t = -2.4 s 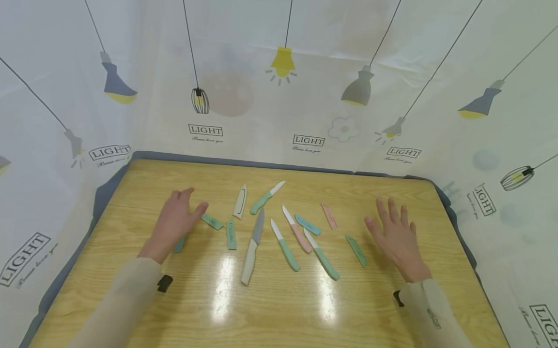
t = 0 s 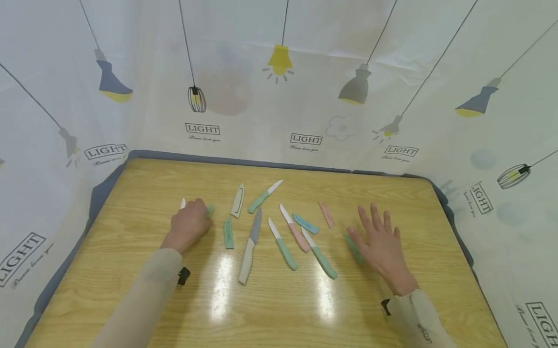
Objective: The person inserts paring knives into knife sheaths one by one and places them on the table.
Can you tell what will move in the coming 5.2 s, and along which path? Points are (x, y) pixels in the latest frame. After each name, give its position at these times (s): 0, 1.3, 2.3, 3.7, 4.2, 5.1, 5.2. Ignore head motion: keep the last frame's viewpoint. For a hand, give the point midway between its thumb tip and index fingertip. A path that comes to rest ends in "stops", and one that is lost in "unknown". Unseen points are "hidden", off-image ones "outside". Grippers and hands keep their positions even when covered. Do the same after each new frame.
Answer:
green knife sheath: (208, 212) (234, 209) (243, 215) (245, 214) (254, 210) (261, 209) (261, 209)
green-handled paring knife: (318, 252) (318, 252) (319, 254) (327, 247) (321, 243) (306, 241) (305, 242)
left hand: (209, 217) (240, 203) (247, 205) (249, 201) (257, 199) (263, 198) (263, 198)
right hand: (352, 216) (319, 244) (318, 252) (326, 250) (319, 243) (303, 241) (301, 241)

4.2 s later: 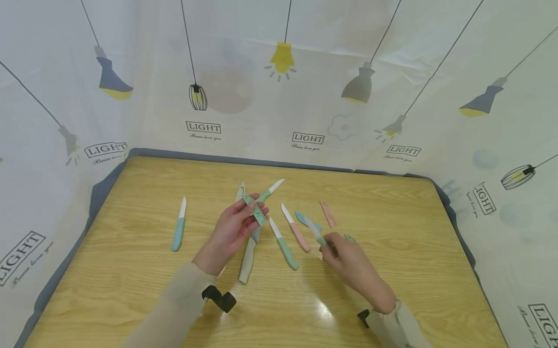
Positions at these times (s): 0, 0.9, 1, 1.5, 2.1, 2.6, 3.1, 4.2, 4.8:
green knife sheath: (255, 210) (262, 208) (262, 208) (262, 209) (261, 210) (261, 211) (264, 212) (269, 212) (273, 215)
green-handled paring knife: (323, 243) (308, 241) (307, 242) (303, 241) (298, 241) (297, 241) (296, 239) (294, 237) (293, 234)
left hand: (258, 198) (264, 198) (264, 198) (263, 198) (262, 200) (263, 200) (266, 201) (271, 201) (274, 204)
right hand: (320, 242) (304, 241) (303, 241) (299, 240) (295, 241) (294, 240) (293, 240) (289, 236) (287, 235)

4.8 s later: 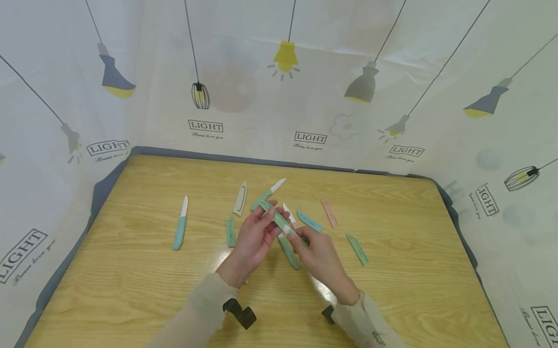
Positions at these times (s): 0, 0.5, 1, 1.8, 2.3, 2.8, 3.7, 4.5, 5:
green knife sheath: (275, 215) (276, 216) (276, 219) (289, 219) (318, 217) (356, 210) (372, 209) stops
green-handled paring knife: (295, 234) (294, 234) (292, 237) (302, 239) (329, 238) (363, 230) (378, 226) stops
left hand: (276, 203) (278, 206) (277, 208) (270, 208) (249, 204) (237, 205) (220, 206) (220, 208) (227, 206)
right hand: (289, 234) (288, 233) (290, 235) (302, 240) (328, 238) (359, 230) (373, 229) (375, 227) (380, 215)

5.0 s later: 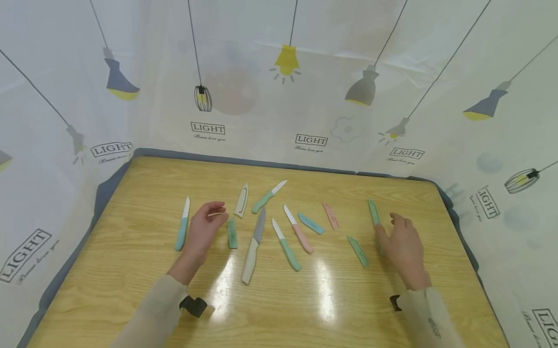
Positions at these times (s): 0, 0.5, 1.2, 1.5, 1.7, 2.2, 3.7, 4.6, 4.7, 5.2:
green knife sheath: (232, 234) (232, 234) (233, 230) (231, 225) (232, 222) (231, 221) (234, 219) (234, 219) (234, 219) (241, 217)
left hand: (228, 207) (234, 209) (238, 223) (235, 227) (230, 224) (226, 223) (237, 210) (237, 210) (238, 210) (245, 208)
right hand: (380, 217) (366, 218) (357, 221) (356, 222) (357, 223) (354, 224) (284, 238) (288, 247) (290, 247) (296, 240)

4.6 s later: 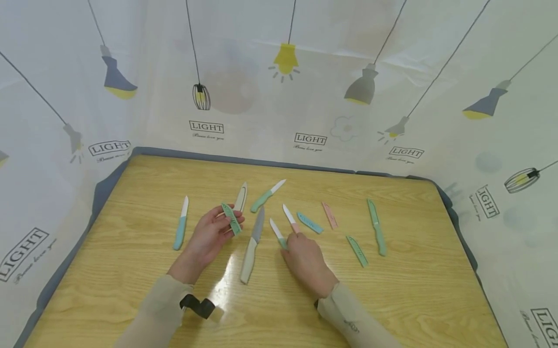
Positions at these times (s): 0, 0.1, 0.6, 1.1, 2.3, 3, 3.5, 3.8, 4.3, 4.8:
green knife sheath: (232, 218) (232, 218) (240, 216) (249, 214) (259, 214) (261, 215) (266, 216) stops
green-handled paring knife: (284, 244) (284, 244) (294, 238) (299, 237) (296, 248) (294, 249) (294, 249) (293, 249) stops
left hand: (236, 209) (236, 209) (244, 207) (252, 204) (262, 206) (265, 207) (268, 209) stops
right hand: (287, 247) (288, 247) (294, 240) (299, 237) (294, 246) (293, 248) (292, 248) (291, 247) stops

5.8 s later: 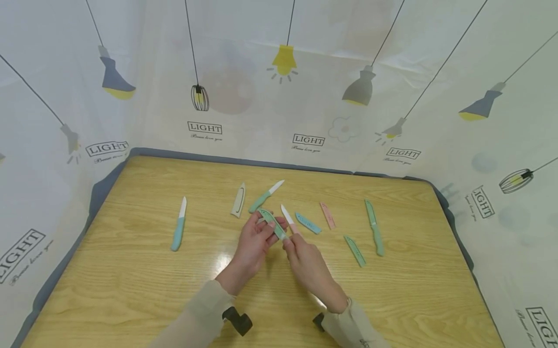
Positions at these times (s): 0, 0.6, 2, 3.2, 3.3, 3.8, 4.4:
green knife sheath: (273, 223) (273, 223) (300, 225) (379, 211) (382, 212) stops
green-handled paring knife: (287, 243) (287, 243) (313, 245) (387, 230) stops
left hand: (275, 215) (276, 216) (262, 212) (225, 209) stops
right hand: (286, 240) (286, 241) (311, 243) (381, 228) (383, 228) stops

